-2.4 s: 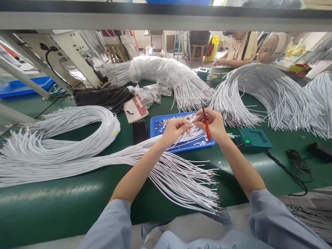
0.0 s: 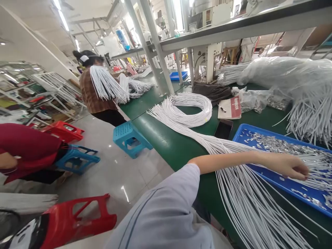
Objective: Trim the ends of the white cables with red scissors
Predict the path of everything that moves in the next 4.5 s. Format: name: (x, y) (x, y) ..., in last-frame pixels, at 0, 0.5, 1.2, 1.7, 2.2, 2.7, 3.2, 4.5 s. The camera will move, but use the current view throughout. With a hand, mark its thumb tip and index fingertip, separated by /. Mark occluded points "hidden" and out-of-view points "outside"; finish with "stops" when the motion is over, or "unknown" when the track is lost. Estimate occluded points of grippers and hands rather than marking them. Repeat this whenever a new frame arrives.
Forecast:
single white cable: hidden hidden (263, 142) (274, 142) (268, 143) (269, 144) (272, 144) (264, 142)
left hand: (305, 181)/(295, 188) outside outside outside outside/(330, 163) outside outside outside

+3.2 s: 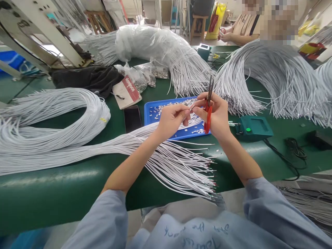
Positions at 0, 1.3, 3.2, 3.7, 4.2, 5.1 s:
red-handled scissors: (209, 108) (198, 119) hidden hidden hidden (209, 110)
left hand: (196, 110)/(191, 118) (187, 108)/(190, 114) unknown
right hand: (191, 109)/(197, 101) (188, 120)/(185, 111) unknown

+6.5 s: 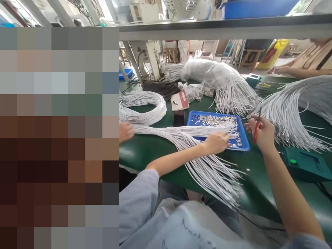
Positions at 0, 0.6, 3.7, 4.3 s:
red-handled scissors: (257, 127) (271, 172) (258, 155) (260, 154)
left hand: (232, 145)/(229, 140) (216, 152)/(210, 154) unknown
right hand: (247, 120)/(249, 118) (263, 161)/(270, 159) (250, 147)/(254, 145) (253, 147)/(254, 144)

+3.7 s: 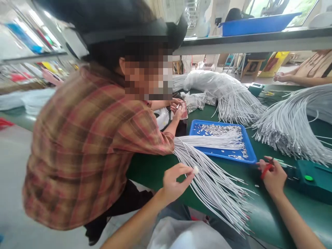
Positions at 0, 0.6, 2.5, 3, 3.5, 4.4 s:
red-handled scissors: (267, 168) (269, 167) (255, 157) (254, 158) (263, 158) (264, 165)
small white wad: hidden (198, 162) (195, 154) stops
right hand: (257, 158)/(262, 157) (260, 159)/(261, 155) (253, 151)/(252, 149) (253, 148)/(253, 149) (257, 149)/(254, 150) (260, 154)/(259, 156)

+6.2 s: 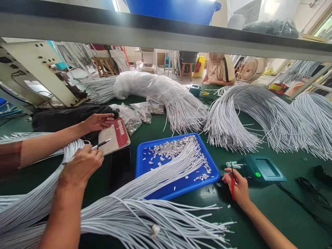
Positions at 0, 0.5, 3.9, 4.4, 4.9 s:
red-handled scissors: (233, 183) (230, 181) (224, 178) (225, 178) (227, 181)
left hand: (96, 155)/(97, 163) (99, 162)/(101, 173) unknown

